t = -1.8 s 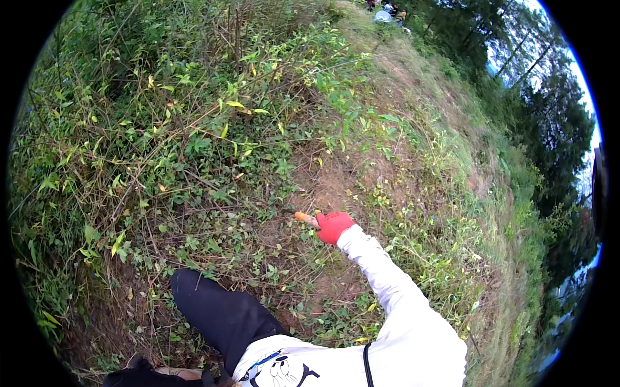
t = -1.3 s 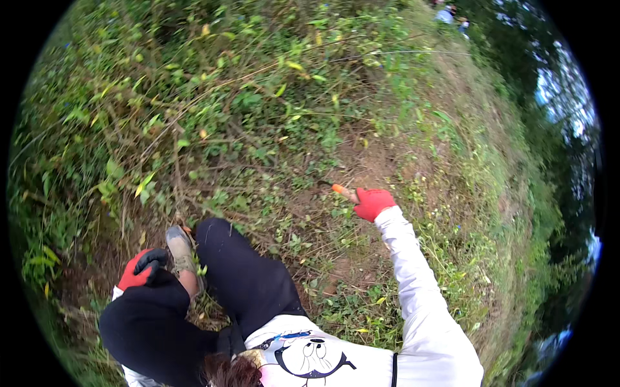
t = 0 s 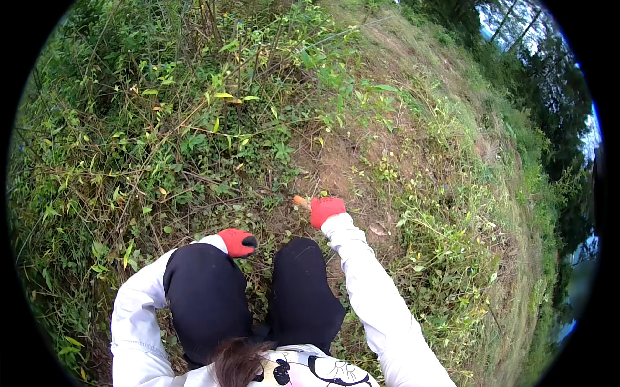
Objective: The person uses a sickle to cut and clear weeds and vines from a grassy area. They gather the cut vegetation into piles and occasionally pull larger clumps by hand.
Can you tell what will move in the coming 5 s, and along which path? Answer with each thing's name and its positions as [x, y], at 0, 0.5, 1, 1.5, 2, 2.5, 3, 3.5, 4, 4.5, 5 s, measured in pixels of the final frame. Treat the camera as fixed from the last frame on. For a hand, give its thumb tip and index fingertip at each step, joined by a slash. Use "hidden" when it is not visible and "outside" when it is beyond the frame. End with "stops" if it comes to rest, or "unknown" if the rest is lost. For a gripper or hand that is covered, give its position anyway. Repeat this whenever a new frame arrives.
sickle with orange-collared wooden handle: [300, 201] [300, 204] [295, 196] [308, 201] [413, 234] [339, 135] [304, 115] [336, 141] [303, 122] [301, 119] [301, 136]
bundle of dry stalks and vines: hidden hidden [206, 46] [176, 140] [188, 144] [173, 147] [170, 148] [172, 148] [168, 151] [175, 142] [188, 139]
left hand: [255, 252]/[258, 244] [286, 189]/[290, 171] [235, 81]/[234, 64] [186, 139]/[181, 135] [194, 144]/[189, 140] [193, 145]/[187, 138] [187, 147]/[183, 138] [184, 151]/[180, 140] [182, 154]/[177, 143] [186, 146]/[177, 135] [207, 132]/[195, 126]
right hand: [315, 210]/[313, 205] [316, 226]/[321, 212] [307, 218]/[314, 208] [321, 221]/[330, 208] [402, 267]/[409, 262] [346, 176]/[357, 171] [319, 145]/[325, 143] [328, 162]/[334, 164] [311, 140]/[313, 143] [307, 137]/[309, 140] [312, 152]/[315, 157]

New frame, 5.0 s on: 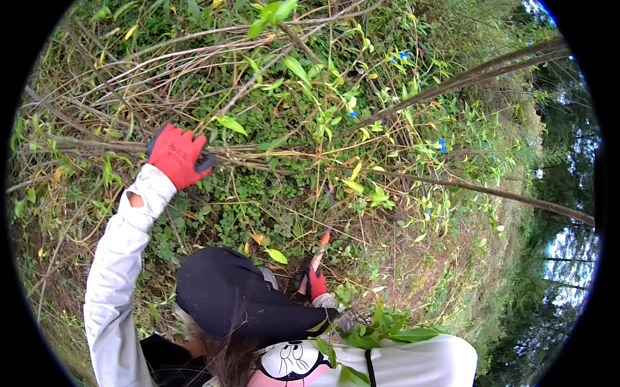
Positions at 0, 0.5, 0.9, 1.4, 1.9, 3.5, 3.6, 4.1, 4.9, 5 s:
sickle with orange-collared wooden handle: [325, 238] [337, 241] [318, 258] stops
bundle of dry stalks and vines: [174, 153] [187, 150] [168, 167] [160, 154] [198, 156] [92, 228] [96, 231] [117, 233] stops
left hand: [209, 166]/[203, 138] [197, 156]/[203, 147] [217, 180]/[222, 171] [214, 191]/[223, 183] [211, 185]/[222, 173] [130, 263]/[130, 244] [136, 263]/[135, 247] [162, 261]/[161, 245] [156, 253]/[153, 237] [156, 253]/[153, 237]
right hand: [313, 264]/[311, 266] [312, 271]/[334, 259] [348, 120]/[426, 105] [203, 150]/[208, 126] [239, 193]/[256, 172] [209, 236]/[191, 190] [201, 222]/[177, 170] [148, 141]/[131, 94] [155, 243]/[165, 229] [158, 245]/[167, 226]

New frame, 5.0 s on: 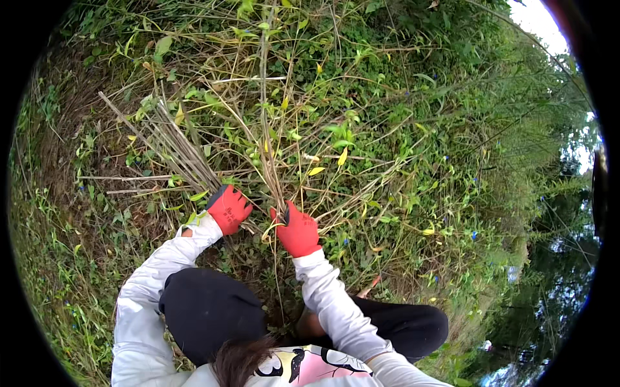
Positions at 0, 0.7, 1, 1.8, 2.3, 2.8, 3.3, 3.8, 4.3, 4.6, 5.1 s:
bundle of dry stalks and vines: [201, 172] [200, 181] [210, 168] [268, 181] [239, 179] [197, 181] [116, 253] [122, 286] [78, 249] [94, 205] hidden
left hand: [236, 220]/[246, 205] [234, 228]/[248, 209] [236, 216]/[253, 204] [265, 204]/[298, 201] [246, 223]/[269, 211] [207, 234]/[222, 216] [150, 276]/[144, 254] [164, 301]/[160, 281] [105, 274]/[109, 257] [95, 244]/[95, 225] [99, 203]/[100, 191]
right hand: [271, 216]/[286, 206] [262, 191]/[272, 156] [274, 202]/[290, 183] [283, 231]/[300, 216] [273, 242]/[282, 217] [264, 234]/[264, 211] [320, 179]/[313, 163] [348, 171]/[342, 159] [419, 183]/[411, 161] [480, 236]/[476, 221] [375, 294]/[378, 297]

